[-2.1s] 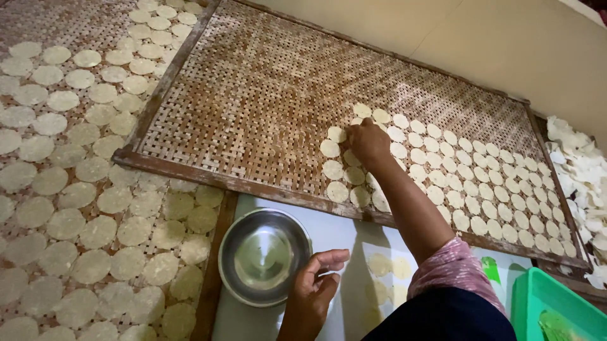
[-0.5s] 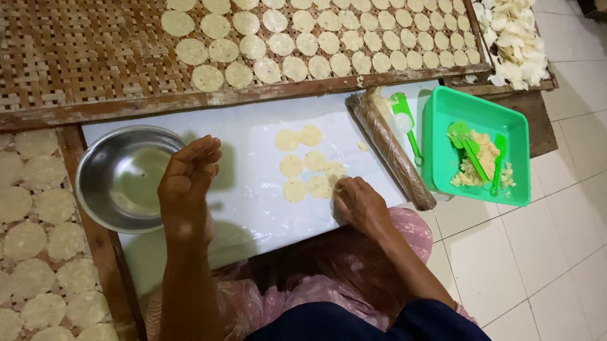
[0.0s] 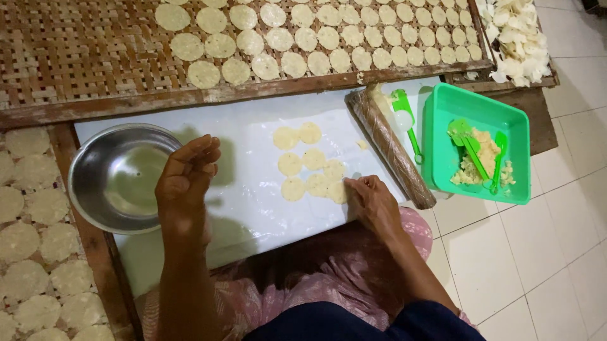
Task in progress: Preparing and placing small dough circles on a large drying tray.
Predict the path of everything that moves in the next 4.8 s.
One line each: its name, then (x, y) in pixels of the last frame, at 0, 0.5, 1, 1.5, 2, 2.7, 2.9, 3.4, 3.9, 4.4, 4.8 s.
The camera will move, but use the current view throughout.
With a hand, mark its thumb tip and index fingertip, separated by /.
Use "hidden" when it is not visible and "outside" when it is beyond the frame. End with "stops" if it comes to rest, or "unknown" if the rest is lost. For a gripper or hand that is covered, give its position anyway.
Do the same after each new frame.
small pale dough circle: (340, 192) (339, 192) (344, 190) (285, 174) (273, 163) (242, 75) outside outside outside outside outside
left hand: (213, 167)/(205, 142) (215, 168)/(208, 143) (263, 181)/(270, 161) (251, 167)/(270, 149) (227, 167)/(251, 139) (200, 155)/(202, 125) (216, 158)/(216, 130) (252, 173)/(253, 152) (263, 174)/(263, 155) (262, 175)/(268, 158) (266, 176)/(270, 160)
right hand: (352, 194)/(347, 181) (342, 196)/(348, 184) (341, 200)/(343, 183) (312, 207)/(291, 194) (307, 183)/(305, 144) (253, 69)/(242, 41) outside outside outside outside outside

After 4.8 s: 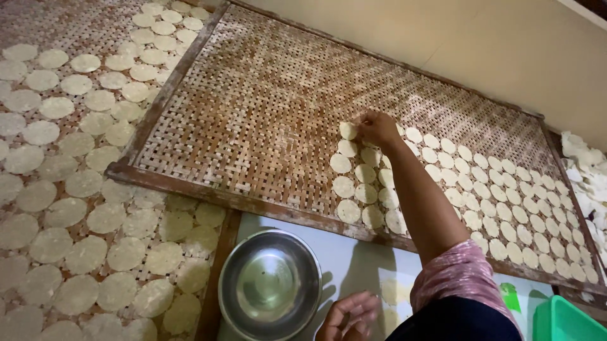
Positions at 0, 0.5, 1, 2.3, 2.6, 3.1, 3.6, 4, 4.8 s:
small pale dough circle: (348, 131) (352, 131) (354, 142) stops
small pale dough circle: (413, 290) (413, 290) (413, 290) (413, 290) (413, 290) (415, 294) (418, 291) (416, 289) (443, 253)
left hand: (361, 317)/(362, 299) (364, 318)/(367, 299) (359, 318)/(360, 296) (347, 296)/(343, 272) (346, 297)/(345, 273) (346, 298)/(344, 275) (346, 297)/(345, 275) (347, 298)/(345, 274) (361, 300)/(361, 275)
right hand: (357, 126)/(358, 126) (359, 125)/(357, 123) (366, 132)/(359, 122) (429, 305)/(429, 297) (425, 287)/(414, 272) (405, 298)/(412, 289) (418, 290)/(413, 280) (411, 293)/(414, 286) (457, 245)/(442, 242)

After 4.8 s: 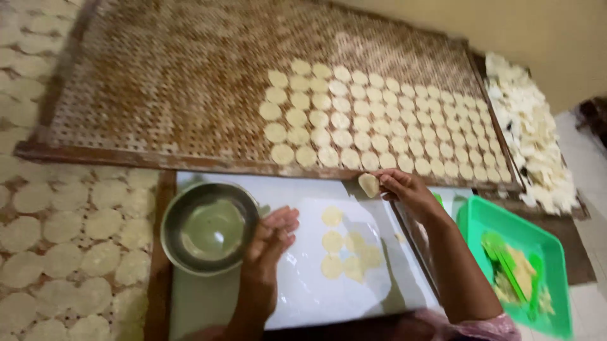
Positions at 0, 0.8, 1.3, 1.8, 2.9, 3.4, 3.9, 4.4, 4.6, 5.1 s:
small pale dough circle: (369, 185) (280, 48) (284, 58) (279, 79) stops
small pale dough circle: (332, 217) (332, 217) (332, 217) (332, 217) (332, 217) (337, 233) (335, 236) (343, 233) (352, 230) (320, 189)
left hand: (283, 234)/(287, 213) (289, 266)/(299, 257) unknown
right hand: (383, 176)/(373, 176) (292, 45)/(289, 37) (296, 63)/(294, 49) (302, 68)/(294, 49) (353, 243)/(350, 230) (331, 242)/(335, 221) (330, 244)/(332, 222) (349, 229)/(343, 216) (362, 224)/(354, 215) (339, 175)/(330, 168)

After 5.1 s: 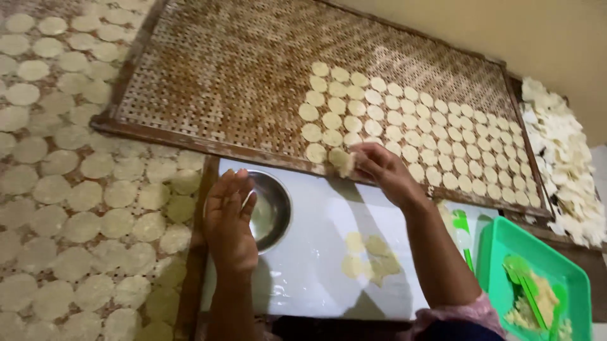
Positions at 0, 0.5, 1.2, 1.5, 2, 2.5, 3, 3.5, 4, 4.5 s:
small pale dough circle: (342, 162) (280, 142) (288, 145) stops
small pale dough circle: (355, 242) (355, 242) (355, 242) (355, 242) (355, 242) (355, 242) (348, 238) (352, 240) (369, 222) (343, 150)
left hand: (237, 193)/(232, 175) (232, 191)/(227, 173) (241, 192)/(236, 173) (241, 192)/(237, 173) (242, 193)/(238, 176) (243, 200)/(239, 180) (245, 198)/(241, 180) (247, 200)/(242, 180) (246, 197)/(242, 179) (254, 187)/(247, 170)
right hand: (360, 156)/(352, 151) (300, 141)/(293, 130) (304, 152)/(296, 133) (298, 160)/(293, 134) (353, 192)/(354, 189) (338, 239)/(350, 228) (346, 238)/(341, 230) (362, 239)/(352, 235) (374, 223)/(374, 221) (353, 147)/(350, 135)

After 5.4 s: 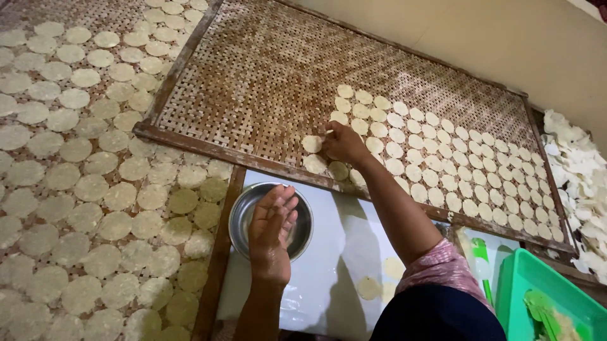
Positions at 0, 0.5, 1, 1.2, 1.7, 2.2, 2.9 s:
small pale dough circle: (312, 143) (314, 145) (336, 151) (341, 154) stops
left hand: (281, 208)/(280, 190) (283, 207)/(282, 190) (284, 209)/(280, 192) (281, 209)/(277, 192) (286, 204)/(283, 187) (293, 204)/(288, 186) (292, 204)/(289, 185)
right hand: (326, 145)/(322, 133) (321, 149)/(317, 134) (363, 158)/(351, 141) (404, 186)/(396, 172) (372, 169)/(368, 160) (352, 149)/(349, 146) (347, 149)/(350, 145)

